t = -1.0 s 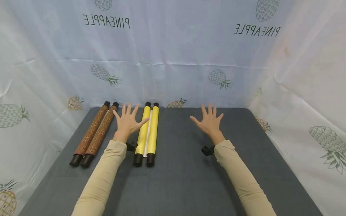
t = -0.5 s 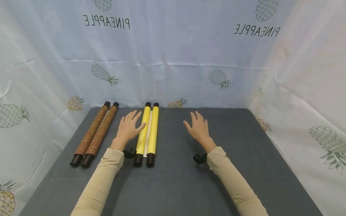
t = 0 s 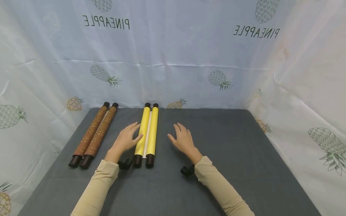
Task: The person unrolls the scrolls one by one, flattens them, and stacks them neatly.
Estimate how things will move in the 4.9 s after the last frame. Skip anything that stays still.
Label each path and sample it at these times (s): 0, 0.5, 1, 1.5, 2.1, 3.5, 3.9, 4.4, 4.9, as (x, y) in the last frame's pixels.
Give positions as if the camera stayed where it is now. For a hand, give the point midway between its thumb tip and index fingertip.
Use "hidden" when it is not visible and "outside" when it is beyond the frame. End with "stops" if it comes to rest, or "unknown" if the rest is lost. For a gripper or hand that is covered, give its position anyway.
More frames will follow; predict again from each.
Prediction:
left hand: (139, 131) (140, 139) (139, 143) (140, 144) (141, 147) (136, 150) (134, 150) stops
right hand: (171, 130) (156, 141) (147, 144) (148, 145) (148, 150) (151, 152) (154, 151) (156, 150) (157, 151)

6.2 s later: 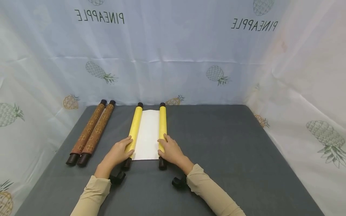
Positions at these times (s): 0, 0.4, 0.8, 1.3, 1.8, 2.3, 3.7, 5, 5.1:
left hand: (131, 146) (127, 145) (127, 144) (126, 145) (125, 146) (124, 144) (120, 145) (117, 145) (117, 145)
right hand: (157, 146) (159, 148) (163, 145) (166, 144) (167, 144) (169, 143) (175, 142) (179, 141) (179, 141)

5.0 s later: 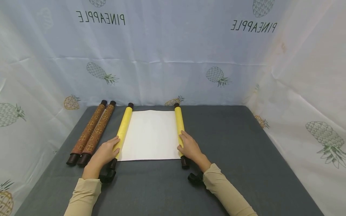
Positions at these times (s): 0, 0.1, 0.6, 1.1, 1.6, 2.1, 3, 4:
right hand: (179, 142) (179, 142) (181, 142) (181, 142) (183, 141) (183, 141) (186, 141) (187, 140)

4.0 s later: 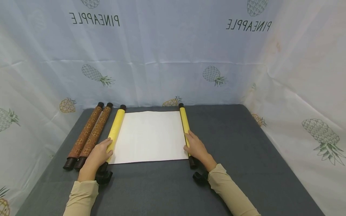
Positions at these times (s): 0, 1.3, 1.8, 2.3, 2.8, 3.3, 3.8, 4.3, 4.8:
yellow scroll with black end caps: (150, 136) (150, 136) (151, 136) (151, 136) (152, 135) (153, 136) (157, 135) stops
right hand: (185, 141) (190, 141) (191, 140) (194, 140) (195, 139) (199, 139) (203, 139) (205, 139) (207, 139)

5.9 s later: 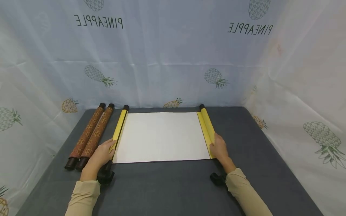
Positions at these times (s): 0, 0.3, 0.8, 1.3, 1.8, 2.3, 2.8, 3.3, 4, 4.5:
yellow scroll with black end caps: (164, 136) (165, 136) (168, 136) (173, 135) (175, 135) stops
left hand: (113, 148) (114, 148) (113, 148) (119, 150) (123, 150) (123, 150) (113, 147) (85, 145) (70, 154) (73, 155)
right hand: (216, 139) (218, 139) (224, 139) (229, 138) (231, 139) (231, 140) (218, 136) (190, 141) (144, 154) (100, 165)

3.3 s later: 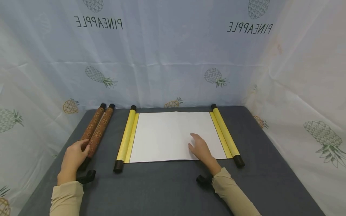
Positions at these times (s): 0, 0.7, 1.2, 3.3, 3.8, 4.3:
red-brown patterned scroll: (93, 133) (93, 133) (92, 134) (100, 129) (103, 124) (112, 120)
left hand: (85, 145) (71, 154) (74, 155) (94, 149) (102, 148) (116, 143)
right hand: (190, 141) (144, 154) (101, 165) (96, 152) (104, 151) (120, 149)

